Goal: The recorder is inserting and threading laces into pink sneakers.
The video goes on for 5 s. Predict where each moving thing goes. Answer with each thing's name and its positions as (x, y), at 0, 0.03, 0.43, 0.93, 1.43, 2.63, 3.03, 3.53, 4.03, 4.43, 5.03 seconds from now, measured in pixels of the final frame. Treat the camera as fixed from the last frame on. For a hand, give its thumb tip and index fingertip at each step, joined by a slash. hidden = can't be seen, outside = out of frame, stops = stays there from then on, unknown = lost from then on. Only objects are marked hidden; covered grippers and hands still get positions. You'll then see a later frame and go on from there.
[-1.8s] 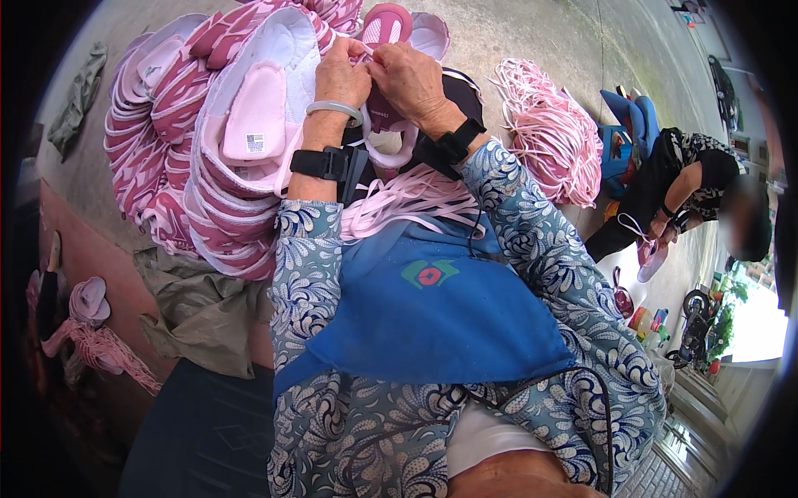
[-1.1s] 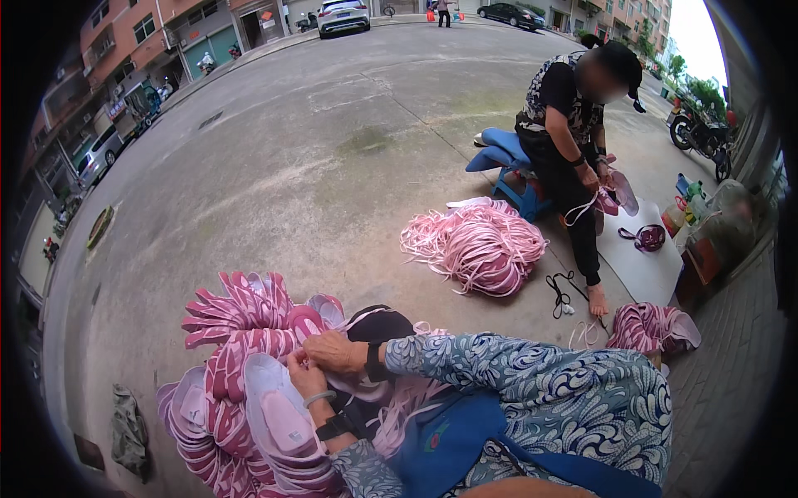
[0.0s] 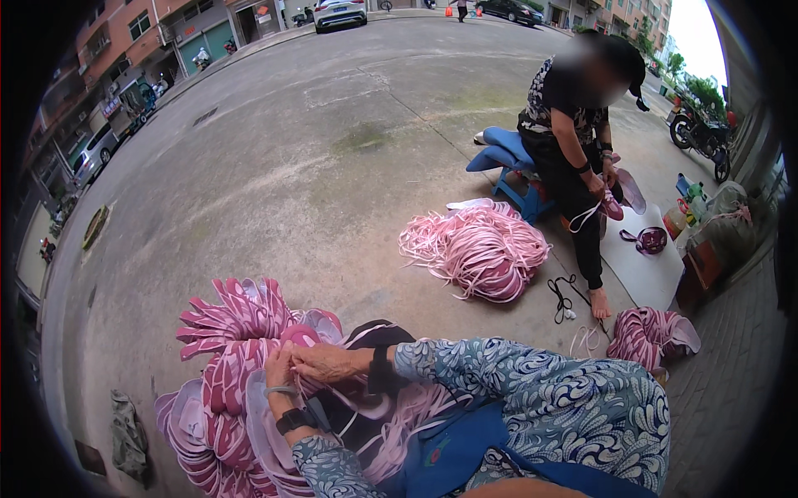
light pink shoelace: (293, 365) (296, 362) (345, 335) (412, 282) (366, 342) (362, 381) (342, 362) (329, 368) (343, 367) (336, 370) (332, 362)
left hand: (288, 337)/(293, 338) (290, 336)/(294, 337) (289, 326)/(294, 323) (286, 327)/(289, 326) (287, 335)/(288, 331) (283, 336)/(292, 327) (286, 336)/(296, 319) (269, 346)/(285, 326) (280, 336)/(289, 326) (286, 331)/(282, 328) (351, 393)/(361, 391)
right hand: (299, 363)/(297, 355) (302, 362)/(302, 354) (374, 274)/(373, 271) (613, 129)/(609, 127) (415, 287)/(411, 291) (388, 384)/(401, 389) (344, 350)/(344, 343) (331, 357)/(335, 351) (336, 341)/(342, 339) (357, 382)/(365, 380) (355, 372)/(360, 358)

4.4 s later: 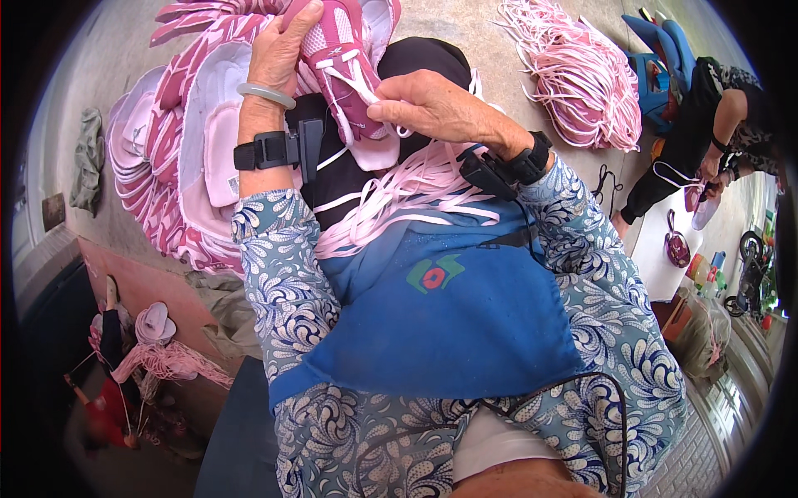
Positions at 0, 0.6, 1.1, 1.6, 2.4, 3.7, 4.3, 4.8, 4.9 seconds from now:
pink sneaker upper: (349, 82) (343, 65) (333, 68) (324, 62) (335, 57) (353, 72) (346, 75) (345, 77) (350, 81)
light pink shoelace: (358, 82) (356, 69) (346, 69) (337, 59) (343, 47) (359, 113) (380, 111) (402, 115) (357, 74)
left hand: (313, 8)/(309, 7) (356, 120)/(370, 124) (374, 112)/(373, 127) (348, 97)/(368, 90) (335, 89)/(360, 74) (306, 104)/(332, 90) (433, 164)/(439, 181) (443, 226)/(442, 243) (282, 240)/(331, 251)
right hand: (380, 112)/(389, 113) (379, 96)/(396, 82) (370, 98)/(379, 90) (368, 81)/(374, 73) (379, 73)/(393, 67) (379, 168)/(386, 179) (399, 102)/(395, 114) (372, 70)/(357, 98) (405, 59)/(393, 80)

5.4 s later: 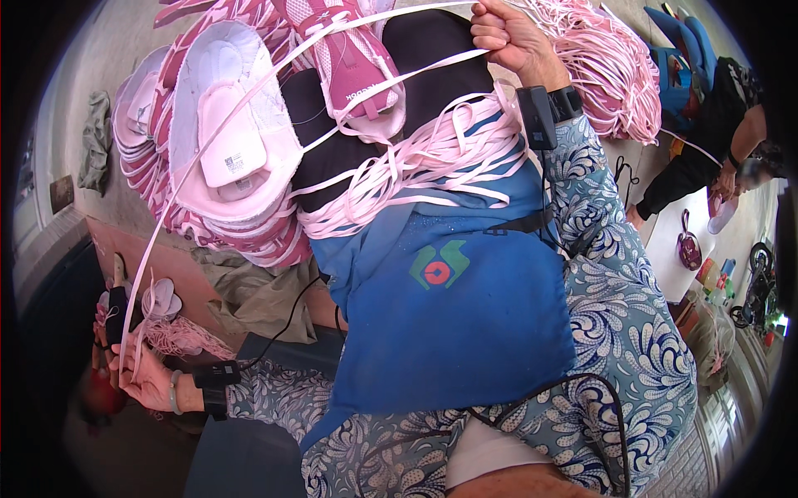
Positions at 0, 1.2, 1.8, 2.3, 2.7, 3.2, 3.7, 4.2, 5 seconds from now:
light pink shoelace: (318, 35) (321, 38) (330, 35) (332, 34) (333, 33) (334, 28) (333, 33) (331, 28) (335, 23)
left hand: (121, 381)/(120, 379) (308, 110)/(316, 94) (304, 81)/(306, 75) (304, 56)/(303, 58) (301, 53)/(301, 57) (306, 48)/(312, 51) (297, 56)/(301, 55) (319, 62)/(293, 51) (326, 51)/(314, 51)
right hand: outside/(486, 13) (443, 100)/(435, 88) (470, 41)/(466, 37) (440, 93)/(431, 85) (445, 78)/(440, 69) (411, 42)/(409, 37) (393, 27)/(395, 25) (380, 15)/(394, 23) (369, 12)/(385, 18)

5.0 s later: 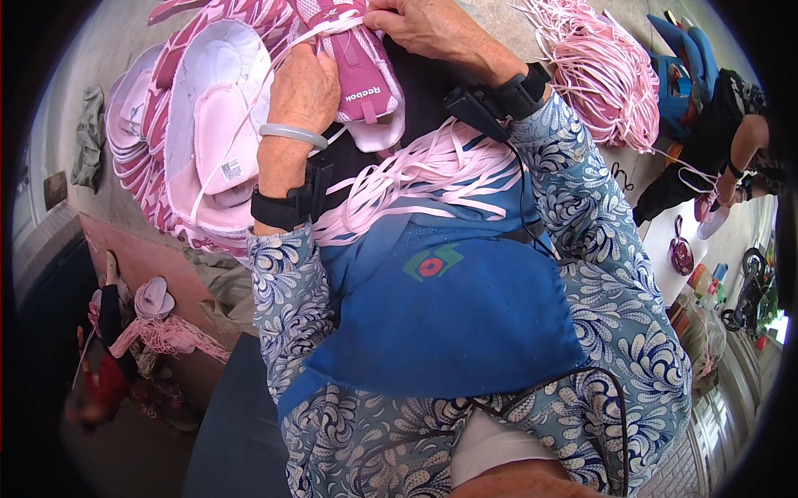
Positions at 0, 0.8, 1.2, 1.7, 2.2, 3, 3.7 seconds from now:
left hand: (324, 54)/(311, 54) (352, 41)/(335, 43) (358, 41)/(352, 31) (356, 43)/(347, 36) (332, 55)/(330, 51) (340, 56)/(320, 37) (345, 58)/(331, 43)
right hand: (370, 16)/(385, 21) (372, 50)/(381, 29) (388, 43)/(377, 28) (380, 50)/(378, 26) (353, 59)/(346, 41) (343, 52)/(346, 36) (358, 50)/(353, 37)

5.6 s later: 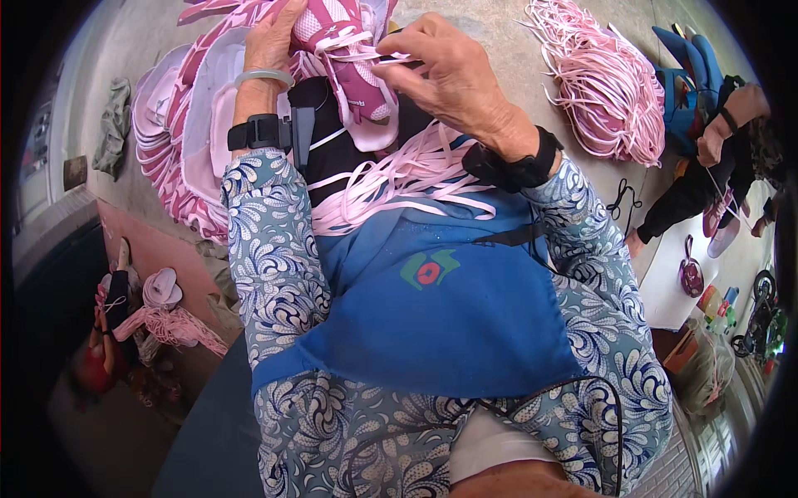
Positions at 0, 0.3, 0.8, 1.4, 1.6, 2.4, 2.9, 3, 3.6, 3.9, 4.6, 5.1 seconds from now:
light pink shoelace: (359, 52) (342, 48) (345, 46) (341, 48) (349, 47) (343, 45) (355, 46) (352, 45) (358, 52) (359, 57) (368, 66) (349, 63)
left hand: outside (288, 9)/(272, 15) (325, 54)/(322, 51) (328, 51)/(322, 53) (332, 55)/(334, 56) outside/(312, 2) outside/(325, 5) outside/(321, 7) outside/(309, 3) outside (311, 20)/(297, 19) (332, 40)/(318, 37)
right hand: (388, 67)/(386, 48) (366, 67)/(363, 55) (362, 86)/(369, 77) (365, 89)/(369, 80) (382, 80)/(386, 73) (372, 53)/(375, 42) (378, 46)/(381, 40) (375, 41)/(375, 32) (379, 25)/(384, 38) (385, 55)/(393, 58) (411, 84)/(406, 71) (383, 79)/(360, 46)

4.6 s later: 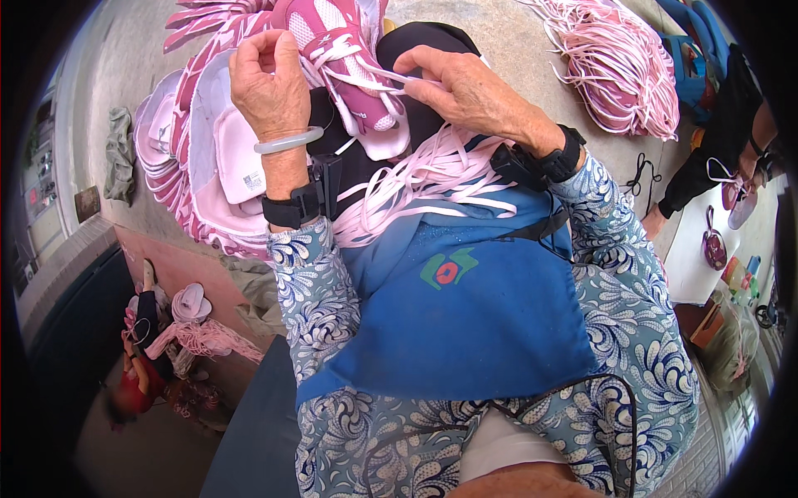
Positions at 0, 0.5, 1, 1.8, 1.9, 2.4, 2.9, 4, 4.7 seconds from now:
pink sneaker upper: (348, 72) (345, 69) (359, 77) (343, 66) (340, 61) (354, 54) (353, 58) (362, 56) (359, 73)
light pink shoelace: (362, 72) (342, 72) (358, 80) (353, 73) (352, 67) (364, 57) (364, 66) (385, 88) (344, 59)
left hand: (293, 34)/(280, 34) (319, 51)/(305, 50) outside (363, 110)/(379, 121) (362, 104)/(376, 114) (363, 93)/(385, 84) (341, 108)/(353, 110) (454, 184)/(473, 226) (154, 377)/(151, 373)
right hand: (409, 85)/(402, 71) (380, 82)/(350, 52) (378, 90)/(385, 87) (395, 96)/(411, 88) (396, 94)/(412, 87) (405, 86)/(416, 80) (394, 100)/(409, 102) (386, 70)/(368, 87) (489, 13)/(492, 20)

